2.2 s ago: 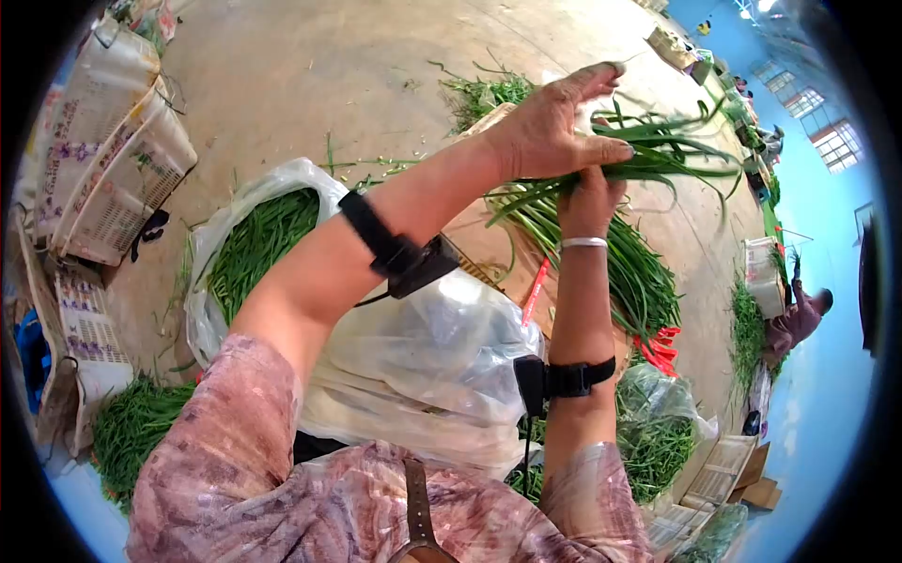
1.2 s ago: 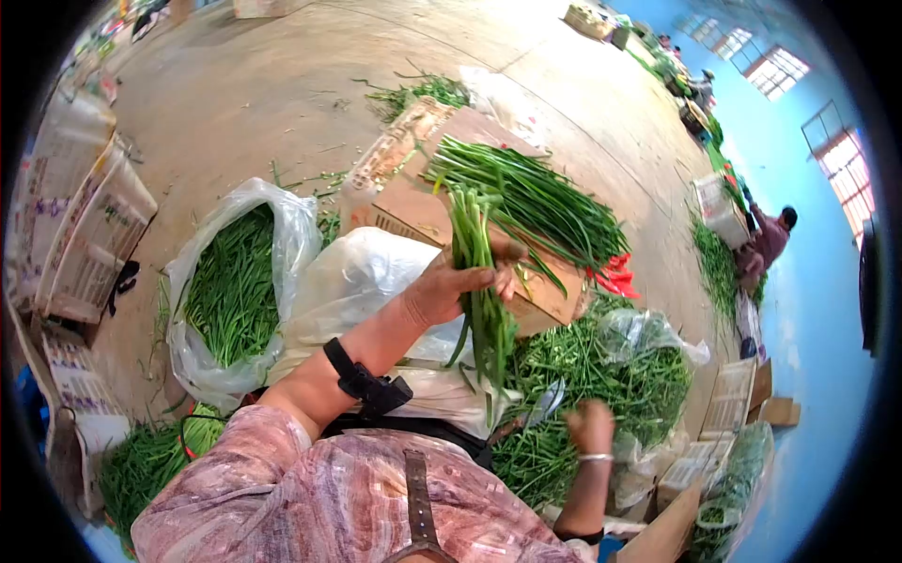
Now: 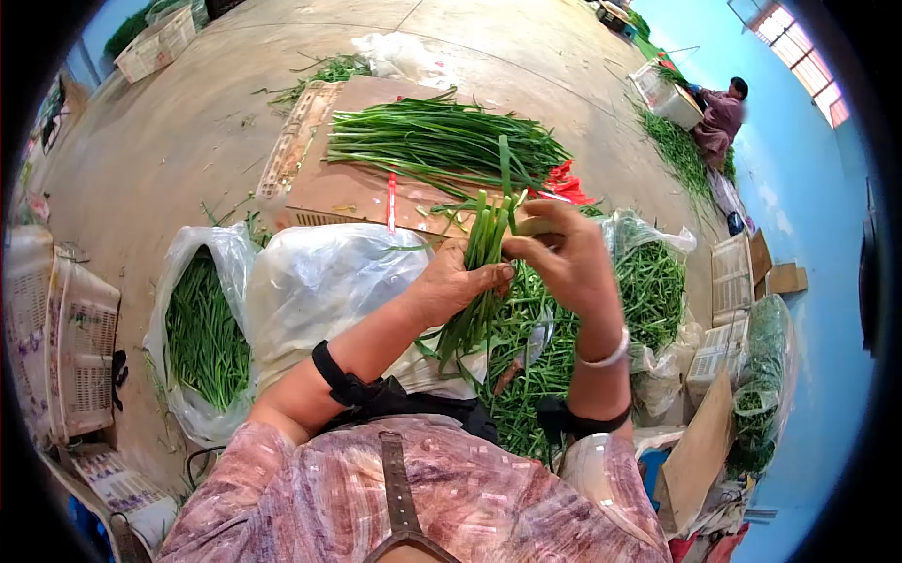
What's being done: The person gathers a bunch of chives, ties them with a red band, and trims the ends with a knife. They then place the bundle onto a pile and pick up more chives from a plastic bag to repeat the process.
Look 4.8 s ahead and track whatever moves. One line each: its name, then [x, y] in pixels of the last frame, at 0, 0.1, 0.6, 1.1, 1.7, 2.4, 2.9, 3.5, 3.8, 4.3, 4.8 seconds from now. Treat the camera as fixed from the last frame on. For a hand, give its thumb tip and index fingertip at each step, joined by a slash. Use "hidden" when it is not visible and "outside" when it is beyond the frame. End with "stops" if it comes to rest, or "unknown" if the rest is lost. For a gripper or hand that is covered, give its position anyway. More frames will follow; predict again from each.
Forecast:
handful of green chives: [479, 274] [477, 273] [447, 251] [479, 284] [472, 278] [527, 274] [500, 275] [491, 279] [488, 269] [525, 276] [656, 287]
small white bulb: hidden hidden [569, 334] hidden hidden [531, 224] [612, 208] [688, 196] [644, 205] [552, 226] hidden
left hand: [510, 266]/[511, 255] [507, 261]/[514, 250] [429, 193]/[447, 183] [508, 272]/[520, 260] [503, 255]/[505, 252] [503, 264]/[513, 212] [526, 293]/[526, 281] [514, 289]/[523, 276] [512, 273]/[517, 267] [519, 312]/[520, 286] [495, 318]/[509, 268]
right hand: [514, 234]/[524, 211] [512, 231]/[512, 219] [583, 311]/[572, 310] [520, 235]/[516, 213] [597, 236]/[624, 219] [555, 204]/[543, 199] [530, 210]/[525, 207] [705, 185]/[686, 163] [696, 228]/[712, 211] [563, 195]/[551, 203] [685, 194]/[682, 197]

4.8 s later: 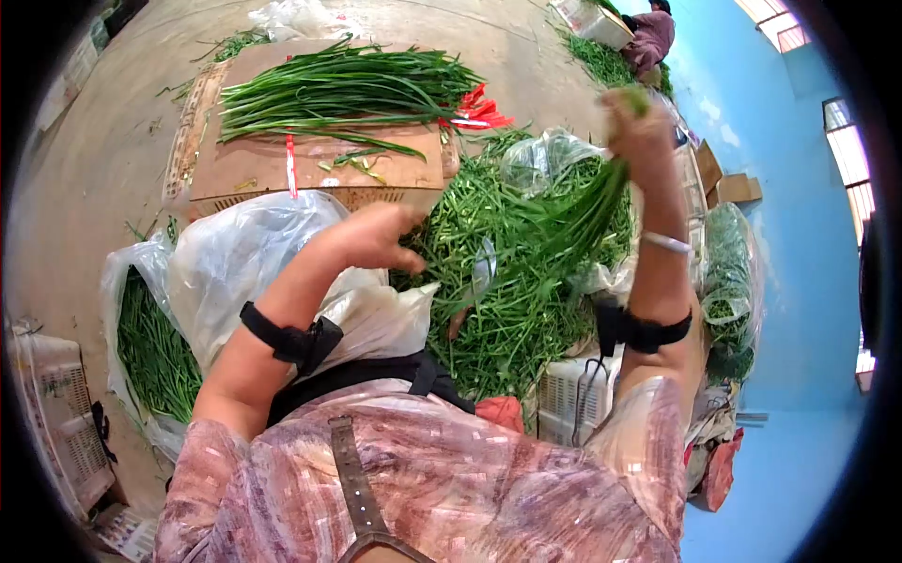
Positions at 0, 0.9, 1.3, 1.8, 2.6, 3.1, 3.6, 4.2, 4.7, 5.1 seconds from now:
handful of green chives: [595, 200] [351, 194] [289, 160] [284, 51] hidden hidden hidden hidden hidden hidden
left hand: [416, 263]/[424, 206] [358, 151]/[356, 127] [279, 125]/[277, 109] [233, 138]/[233, 125] [284, 89]/[271, 66] [216, 107]/[205, 81] [201, 411]/[175, 421] [204, 411]/[167, 409] [208, 412]/[179, 419] [199, 417]/[170, 412]
right hand: [613, 93]/[611, 98] [321, 97]/[347, 58] [301, 192]/[300, 128] [292, 54]/[290, 42] [297, 78]/[285, 50] [311, 84]/[299, 65] [302, 81]/[294, 48] [291, 138]/[279, 116] [295, 157]/[285, 145] [294, 147]/[289, 134]

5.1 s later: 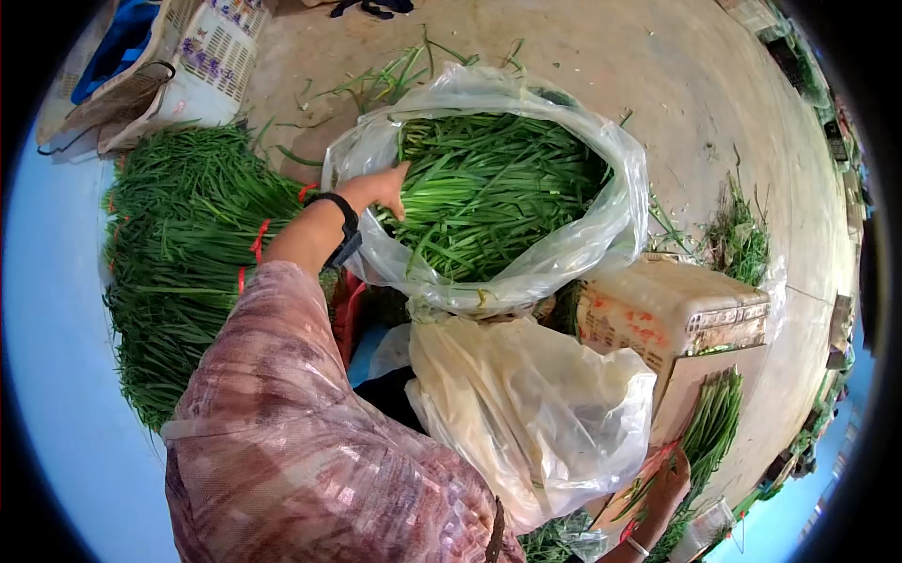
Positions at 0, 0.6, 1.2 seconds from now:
left hand: [400, 215]/[405, 156] [397, 188]/[407, 159] [409, 220]/[409, 175]

